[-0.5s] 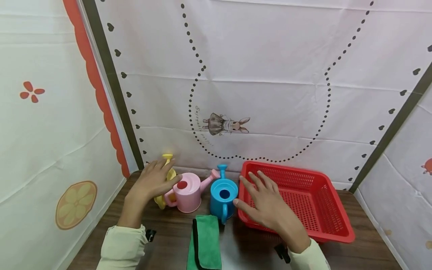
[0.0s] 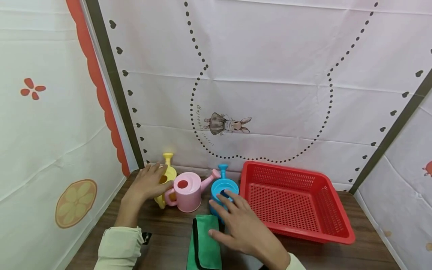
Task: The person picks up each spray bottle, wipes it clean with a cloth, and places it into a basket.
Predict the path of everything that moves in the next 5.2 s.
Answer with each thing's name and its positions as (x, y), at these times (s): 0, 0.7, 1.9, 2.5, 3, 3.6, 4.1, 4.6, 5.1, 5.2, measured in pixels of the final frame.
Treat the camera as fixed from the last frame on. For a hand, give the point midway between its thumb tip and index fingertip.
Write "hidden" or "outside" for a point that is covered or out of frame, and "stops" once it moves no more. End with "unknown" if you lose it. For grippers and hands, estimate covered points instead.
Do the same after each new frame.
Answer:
yellow watering can: (166, 183) (166, 183) (166, 183) (175, 175) (171, 176) (176, 169) hidden (231, 181) stops
green cloth with black trim: (204, 242) (204, 242) (199, 244) (199, 243) (198, 241) (206, 242) (226, 220) (261, 177) (250, 171) (249, 170)
left hand: (163, 173) (164, 174) (161, 178) (161, 176) (155, 174) (151, 162) (177, 161) (217, 173) (234, 178) (235, 178)
right hand: (201, 214) (190, 241) (190, 245) (189, 241) (190, 238) (197, 235) (214, 211) (251, 173) (241, 167) (239, 167)

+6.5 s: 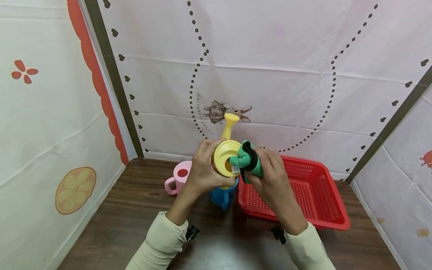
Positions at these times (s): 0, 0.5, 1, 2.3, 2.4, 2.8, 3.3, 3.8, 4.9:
yellow watering can: (226, 158) (229, 163) (229, 174) (225, 160) (225, 160) (226, 174) (226, 149) (219, 156) (227, 162)
green cloth with black trim: (248, 160) (244, 154) (232, 158) (245, 156) (244, 156) (230, 156) (230, 165) (241, 161) (263, 158)
left hand: (223, 159) (228, 163) (229, 168) (222, 159) (222, 160) (225, 167) (227, 162) (218, 157) (213, 161)
right hand: (239, 160) (233, 153) (224, 160) (237, 157) (236, 156) (221, 158) (219, 169) (231, 162) (251, 152)

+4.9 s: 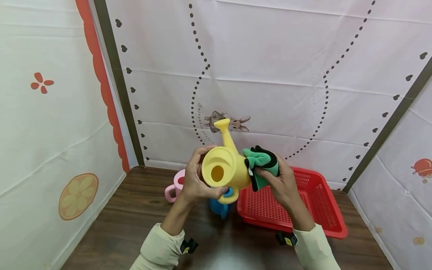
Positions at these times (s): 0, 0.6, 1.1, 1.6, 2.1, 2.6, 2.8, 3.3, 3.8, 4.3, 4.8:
yellow watering can: (226, 167) (222, 167) (219, 160) (221, 150) (222, 150) (222, 150) (221, 147) (221, 149) (224, 150) (224, 151) (228, 131)
green cloth with black trim: (261, 164) (252, 164) (237, 161) (234, 152) (243, 149) (242, 148) (231, 150) (231, 150) (249, 147) (244, 149) (229, 150)
left hand: (213, 166) (217, 168) (217, 162) (219, 155) (214, 152) (216, 151) (220, 152) (220, 154) (212, 152) (216, 151) (220, 154)
right hand: (249, 159) (240, 162) (227, 160) (225, 151) (233, 147) (231, 146) (222, 147) (223, 147) (239, 145) (233, 146) (219, 152)

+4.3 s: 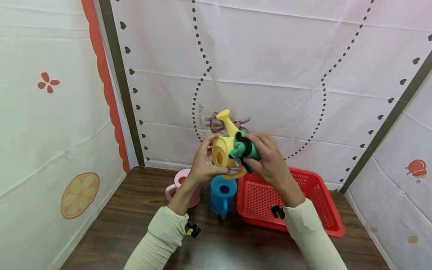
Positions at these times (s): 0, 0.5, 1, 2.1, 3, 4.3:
yellow watering can: (225, 151) (229, 131) (225, 150) (224, 157) (227, 152) (221, 150)
green cloth with black trim: (244, 149) (230, 150) (244, 148) (237, 151) (252, 148) (234, 151)
right hand: (234, 146) (220, 152) (234, 146) (227, 150) (242, 146) (225, 155)

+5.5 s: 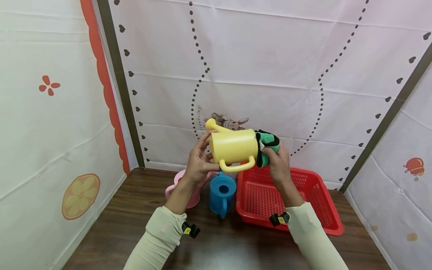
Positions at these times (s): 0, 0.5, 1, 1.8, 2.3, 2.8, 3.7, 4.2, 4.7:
green cloth with black trim: (267, 147) (264, 157) (270, 144) (266, 161) (273, 144) (271, 151) (271, 152) (271, 149) (267, 160)
right hand: (253, 143) (252, 150) (256, 139) (254, 156) (261, 138) (256, 148) (260, 145) (257, 145) (254, 157)

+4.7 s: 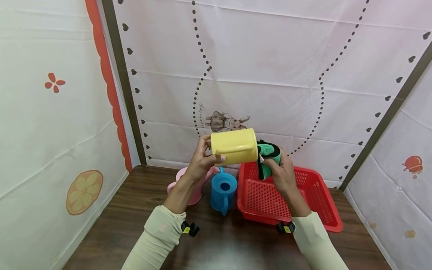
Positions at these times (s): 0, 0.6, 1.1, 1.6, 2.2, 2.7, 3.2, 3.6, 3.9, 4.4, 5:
yellow watering can: (234, 146) (236, 151) (237, 154) (231, 148) (240, 155) (241, 153) (236, 149) (234, 151) (227, 149) (223, 147) (229, 152)
green cloth with black trim: (268, 157) (270, 151) (271, 150) (265, 160) (273, 151) (272, 157) (271, 154) (261, 150) (246, 151) (233, 153) (252, 151)
left hand: (211, 145) (215, 146) (215, 146) (208, 139) (218, 146) (221, 151) (218, 151) stops
right hand: (255, 155) (259, 144) (256, 145) (252, 156) (261, 144) (257, 153) (260, 149) (253, 146) (235, 152) (223, 157) (242, 152)

